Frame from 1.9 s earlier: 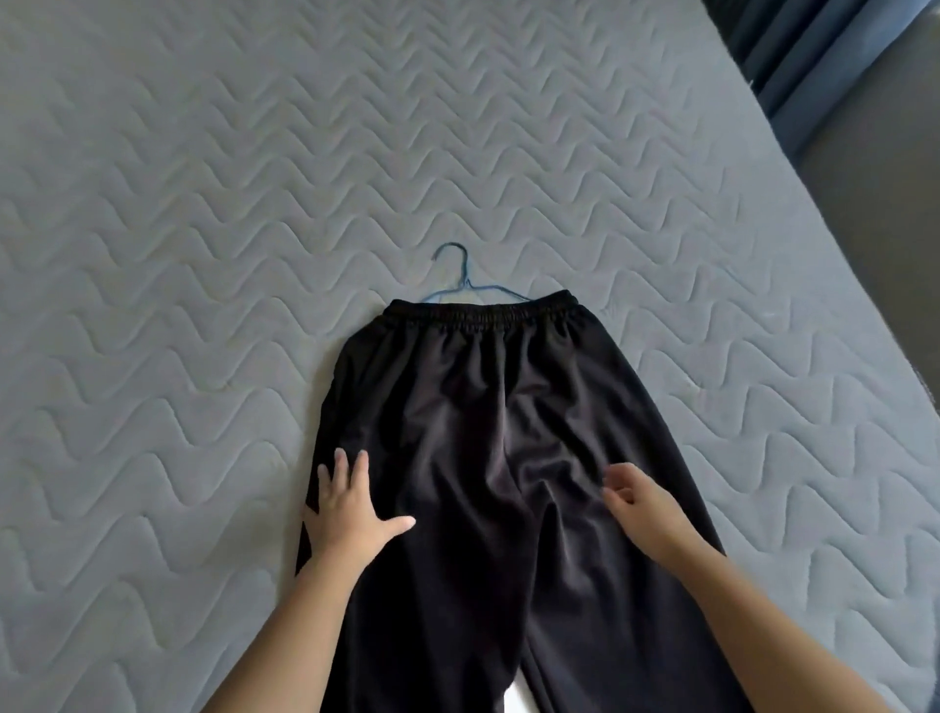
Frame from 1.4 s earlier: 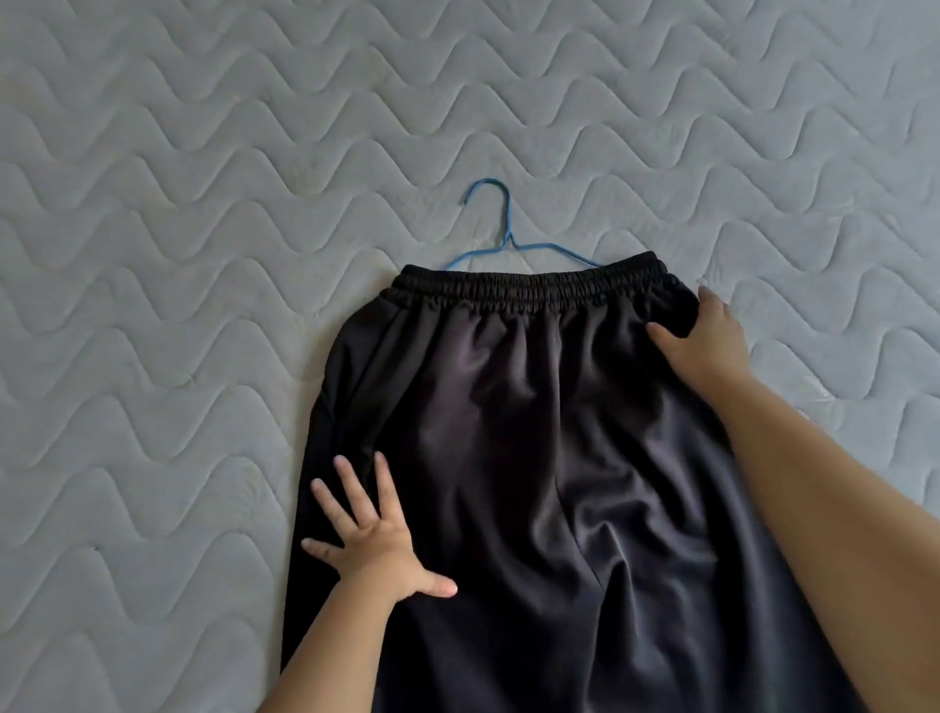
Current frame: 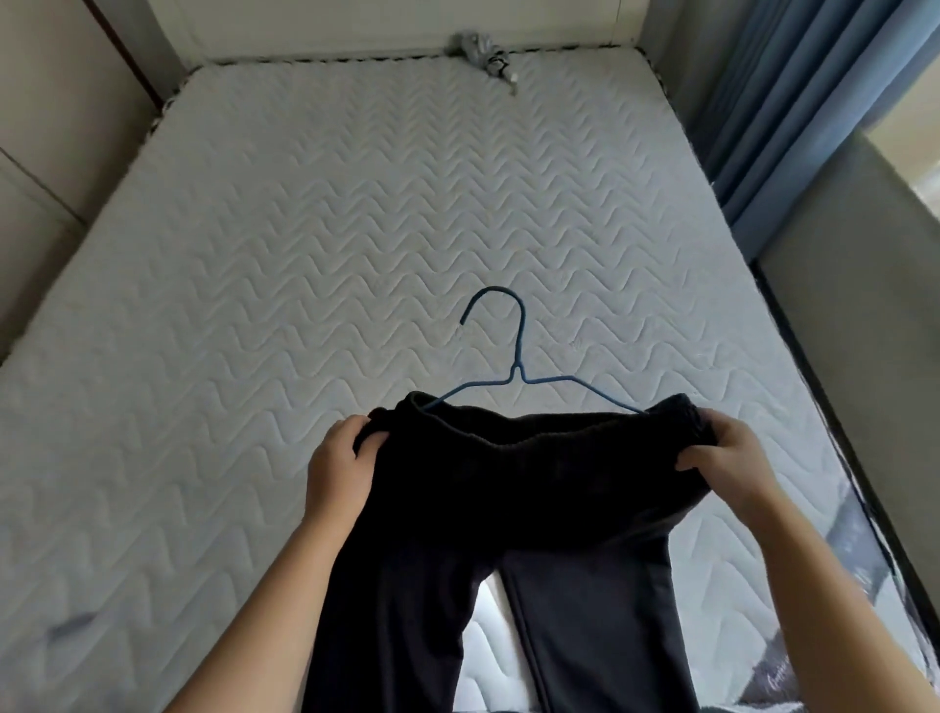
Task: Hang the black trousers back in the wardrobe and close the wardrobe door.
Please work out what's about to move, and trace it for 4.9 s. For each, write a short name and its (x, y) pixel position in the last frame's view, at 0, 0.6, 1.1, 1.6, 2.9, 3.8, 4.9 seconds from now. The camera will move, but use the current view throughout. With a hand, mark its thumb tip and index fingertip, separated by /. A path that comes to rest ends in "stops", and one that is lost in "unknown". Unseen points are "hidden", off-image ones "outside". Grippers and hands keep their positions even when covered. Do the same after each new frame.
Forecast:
black trousers on a blue hanger: (514, 507) outside outside outside outside outside outside
left hand: (381, 429)/(384, 433) outside outside unknown
right hand: (677, 463)/(663, 437) (463, 574)/(439, 551) outside outside outside outside outside

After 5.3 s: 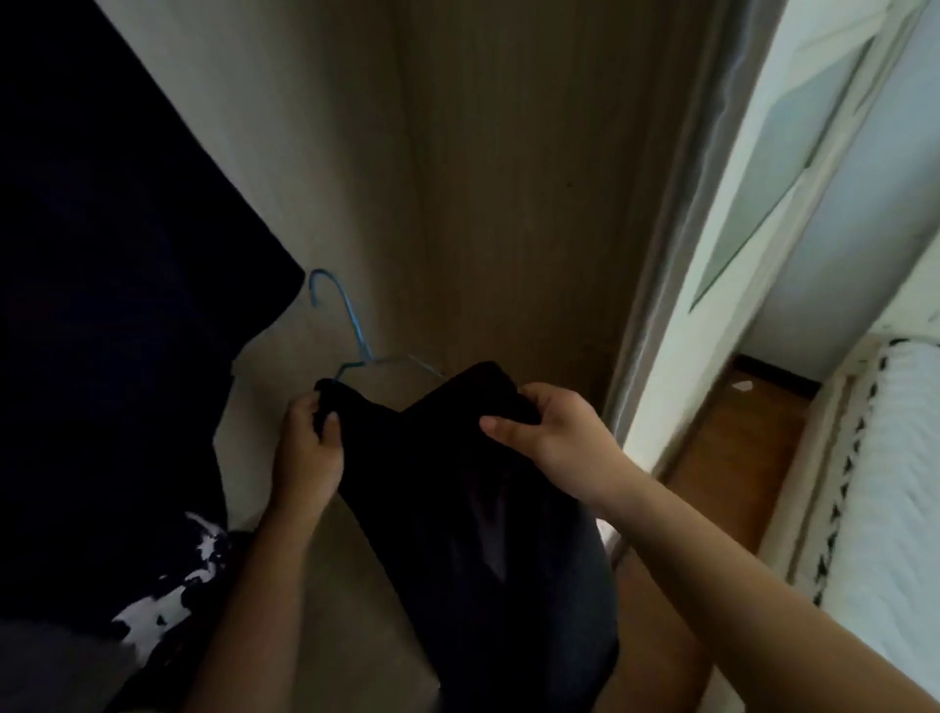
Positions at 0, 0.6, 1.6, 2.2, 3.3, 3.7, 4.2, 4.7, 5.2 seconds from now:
black trousers on a blue hanger: (477, 537) (395, 358) (278, 107) (316, 158) (366, 153) (366, 153) (366, 153) (366, 153) hidden
white sliding wardrobe door with glass band: (764, 198) (764, 198) (764, 198) (764, 198) (764, 198) outside hidden hidden hidden
left hand: (334, 415)/(325, 397) outside unknown
right hand: (474, 421)/(493, 428) (357, 121)/(367, 146) outside outside (669, 175)/(734, 138) (672, 186)/(719, 221) (631, 249)/(688, 265) (403, 560)/(525, 450) unknown

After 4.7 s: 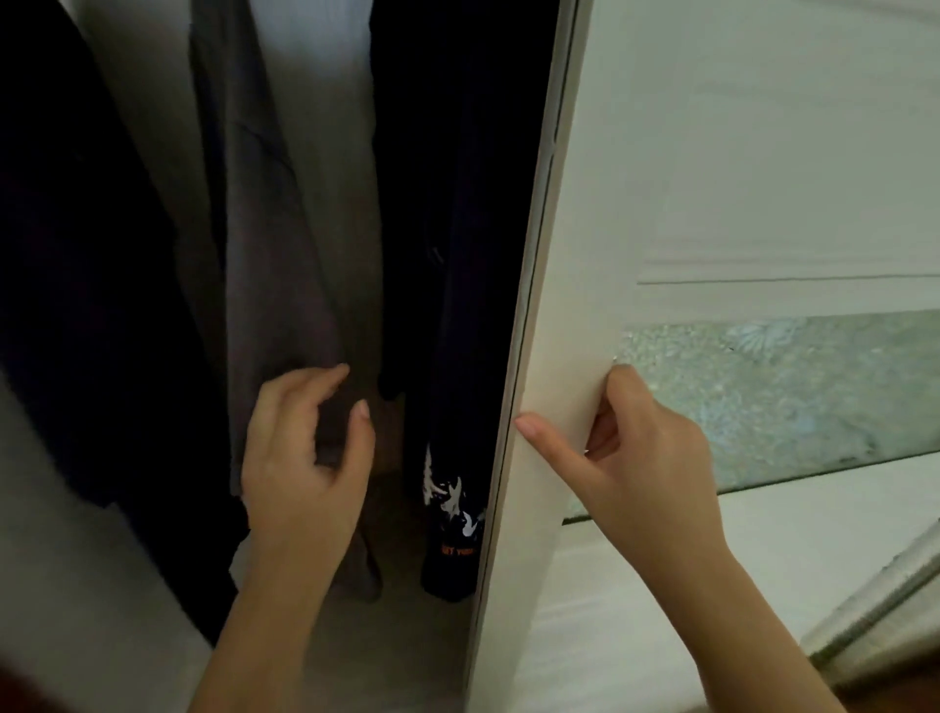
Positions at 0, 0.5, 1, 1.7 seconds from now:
white sliding wardrobe door with glass band: (749, 375) (477, 394) (229, 403) (68, 404)
left hand: (358, 400)/(344, 366) outside outside outside
right hand: (515, 421)/(595, 428) (238, 458)/(327, 465) outside outside

